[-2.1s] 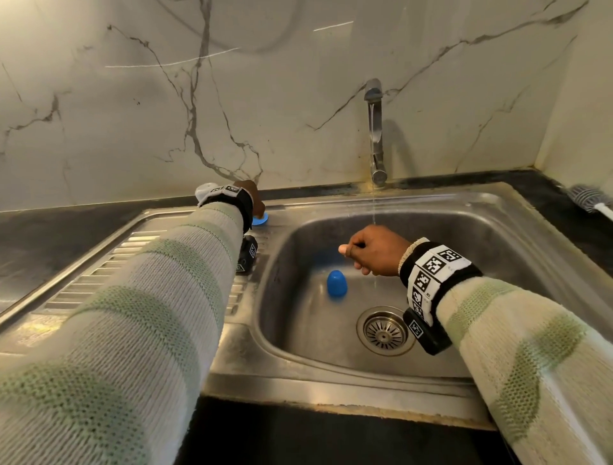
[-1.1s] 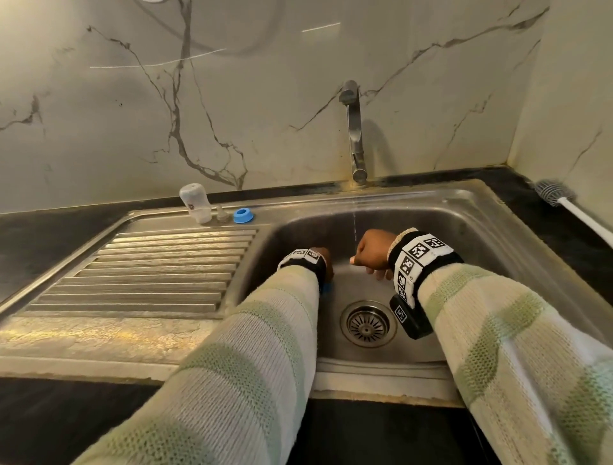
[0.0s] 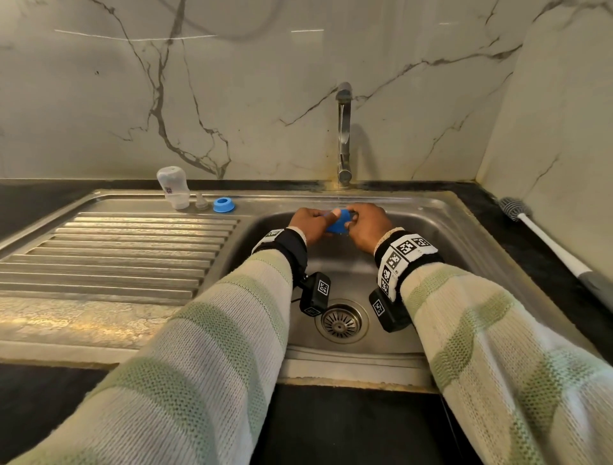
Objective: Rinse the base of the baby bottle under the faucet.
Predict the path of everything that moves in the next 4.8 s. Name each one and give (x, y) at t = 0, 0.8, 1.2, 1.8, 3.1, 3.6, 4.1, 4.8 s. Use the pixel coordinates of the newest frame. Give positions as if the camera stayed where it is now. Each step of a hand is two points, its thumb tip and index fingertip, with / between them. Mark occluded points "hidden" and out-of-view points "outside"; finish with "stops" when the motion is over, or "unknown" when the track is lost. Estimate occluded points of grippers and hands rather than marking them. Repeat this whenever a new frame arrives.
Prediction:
blue dome bottle cap: (339, 221) (336, 222) (335, 219) (333, 213) (332, 220) (341, 212) (342, 229) (342, 249)
left hand: (338, 214)/(332, 218) (338, 217)/(334, 218) (331, 203)/(325, 215) (321, 224)/(329, 209) (320, 210)/(328, 229) (326, 228)/(333, 214) (309, 235)/(320, 239) (314, 235)/(321, 245)
right hand: (347, 224)/(344, 214) (342, 221)/(342, 212) (339, 221)/(340, 213) (338, 221)/(340, 204) (333, 209)/(338, 224) (332, 220)/(339, 207) (334, 236)/(344, 219) (336, 241)/(347, 239)

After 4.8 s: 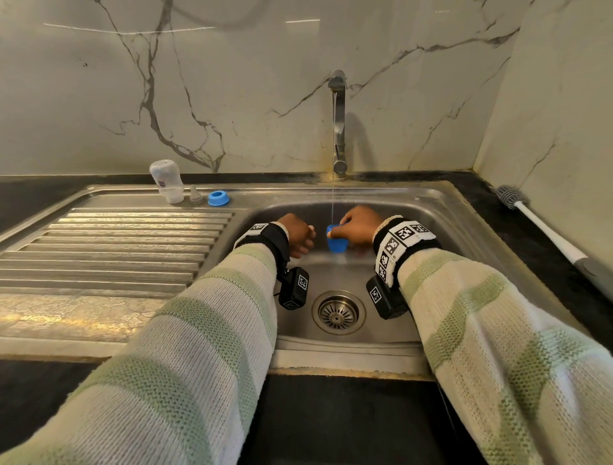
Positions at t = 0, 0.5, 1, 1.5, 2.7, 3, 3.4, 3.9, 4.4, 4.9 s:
blue dome bottle cap: (337, 240) (350, 248) (352, 207) (348, 228) (302, 219) (306, 215) (305, 227) (252, 198) (243, 195) (240, 192)
left hand: (310, 227)/(317, 237) (309, 241)/(311, 248) (308, 242)/(308, 248) (311, 245)/(308, 249) (307, 214)/(296, 214) (313, 229)/(303, 223) (310, 230)/(301, 220) (253, 194)/(245, 184) (242, 189)/(236, 182) (253, 173)/(247, 167)
right hand: (331, 232)/(343, 231) (342, 240)/(354, 238) (347, 220)/(357, 214) (337, 235)/(348, 228) (321, 253)/(328, 252) (327, 258)/(334, 259) (326, 260)/(336, 261) (319, 262)/(330, 264) (320, 262)/(329, 266) (325, 261)/(338, 261)

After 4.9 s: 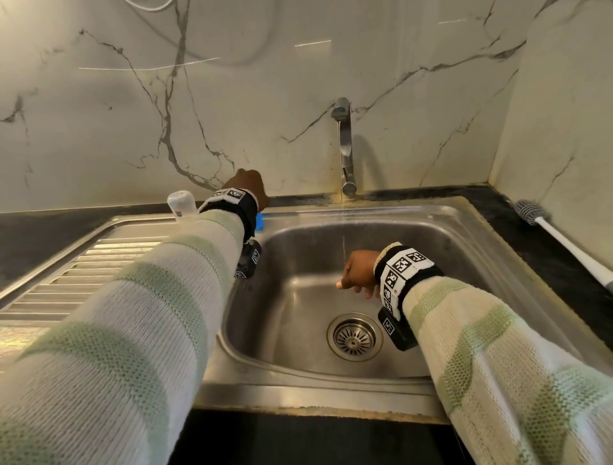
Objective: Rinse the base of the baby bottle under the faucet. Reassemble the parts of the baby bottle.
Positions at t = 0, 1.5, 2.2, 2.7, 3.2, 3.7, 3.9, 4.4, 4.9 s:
white and grey bottle brush: (582, 257) (582, 257) (582, 257) (571, 248) (559, 238) (395, 223) (351, 240) (355, 239) (350, 240)
left hand: (264, 198)/(258, 193) (333, 262)/(332, 258) (346, 266)/(337, 262) (346, 255)/(349, 261) (345, 253)/(350, 258) (323, 238)/(327, 246) (307, 238)/(309, 246) (269, 221)/(261, 209) (256, 207)/(244, 200)
right hand: (338, 284)/(351, 283) (377, 254)/(377, 255) (376, 263)/(385, 263) (492, 213)/(522, 212) (564, 264)/(563, 229) (420, 220)/(417, 212) (377, 241)/(372, 235) (366, 244)/(357, 237) (358, 245)/(352, 237)

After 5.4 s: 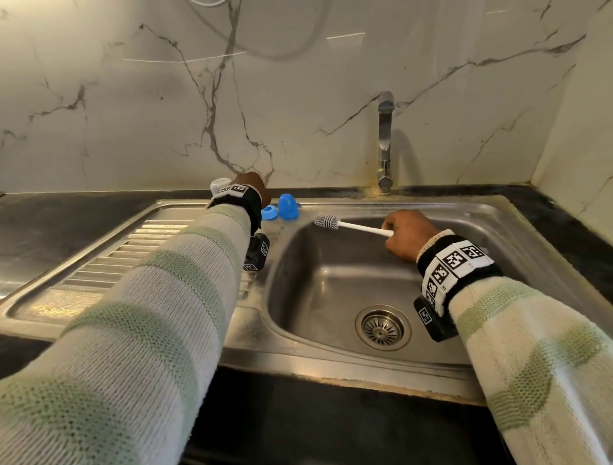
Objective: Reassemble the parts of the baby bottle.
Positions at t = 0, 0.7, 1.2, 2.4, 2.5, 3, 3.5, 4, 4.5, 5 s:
blue screw ring: (269, 213) (269, 213) (269, 213) (269, 213) (269, 213) (276, 208) (322, 229) (352, 337) (353, 334) (356, 330)
clear bottle nipple: (247, 210) (247, 210) (247, 210) hidden hidden (265, 200) (276, 197) (303, 208) (397, 248) (412, 251)
white and grey bottle brush: (385, 233) (462, 208) (590, 218) outside stops
left hand: (262, 196)/(257, 195) (357, 231)/(351, 227) (356, 242)/(351, 243) (250, 208)/(244, 203) (249, 208)/(243, 204) (260, 190)/(257, 190) (271, 178)/(268, 177) (297, 195)/(295, 195) (378, 260)/(371, 263) (419, 357)/(412, 351)
right hand: (390, 240)/(384, 233) (457, 213)/(451, 204) (588, 238)/(612, 240) (339, 254)/(340, 260) (339, 257)/(339, 263) (334, 245)/(333, 247) (314, 258)/(325, 238) (315, 248)/(329, 228) (389, 246)/(395, 256) (401, 247)/(414, 255)

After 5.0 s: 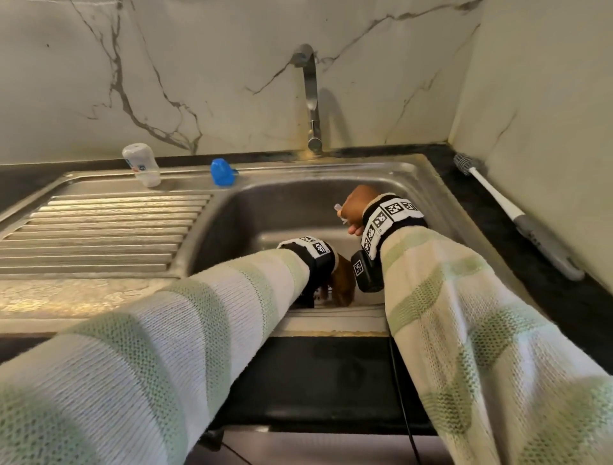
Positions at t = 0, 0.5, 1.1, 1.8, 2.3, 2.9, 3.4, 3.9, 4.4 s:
blue screw ring: (292, 291) (293, 288) (291, 245) (289, 194) (279, 188) (295, 190) (303, 185) stops
clear bottle nipple: (340, 212) (333, 216) (319, 204) (307, 193) (295, 194) (290, 190) (296, 186) stops
left hand: (345, 307)/(340, 303) (301, 298)/(298, 291) (284, 205)/(288, 197) (286, 198)/(287, 182) (273, 183)/(281, 189) (281, 171)/(299, 185) (296, 184)/(305, 180) (293, 181)/(304, 176) (301, 186)/(305, 184)
right hand: (330, 208)/(343, 215) (329, 218)/(336, 222) (321, 207)/(326, 213) (298, 193)/(302, 190) (307, 190)/(302, 188) (300, 184)/(297, 184) (301, 181)/(309, 174) (308, 191)/(299, 189) (316, 193)/(312, 194)

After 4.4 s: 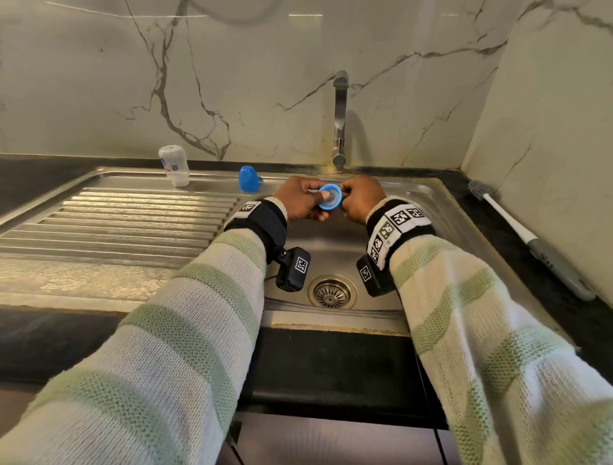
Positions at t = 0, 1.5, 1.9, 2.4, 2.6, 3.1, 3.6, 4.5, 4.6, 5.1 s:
blue screw ring: (329, 197) (328, 205) (326, 203) (325, 210) (326, 206) (322, 208) (334, 210) (335, 199) (343, 243) (329, 215)
clear bottle nipple: (329, 197) (328, 205) (327, 203) (326, 210) (327, 206) (323, 207) (338, 204) (342, 189) (342, 230) (334, 202)
left hand: (330, 195)/(332, 195) (327, 204)/(332, 201) (321, 205)/(327, 202) (323, 208)/(333, 201) (323, 203)/(330, 198) (323, 208)/(326, 198) (315, 208)/(323, 200) (302, 214)/(305, 215) (305, 231)/(306, 229) (304, 218)/(300, 222)
right hand: (342, 203)/(338, 204) (337, 212)/(332, 211) (337, 206)/(332, 208) (336, 216)/(331, 216) (330, 209)/(329, 210) (331, 197)/(327, 213) (333, 199)/(341, 198) (332, 199)/(345, 187) (333, 232)/(342, 216) (325, 209)/(334, 196)

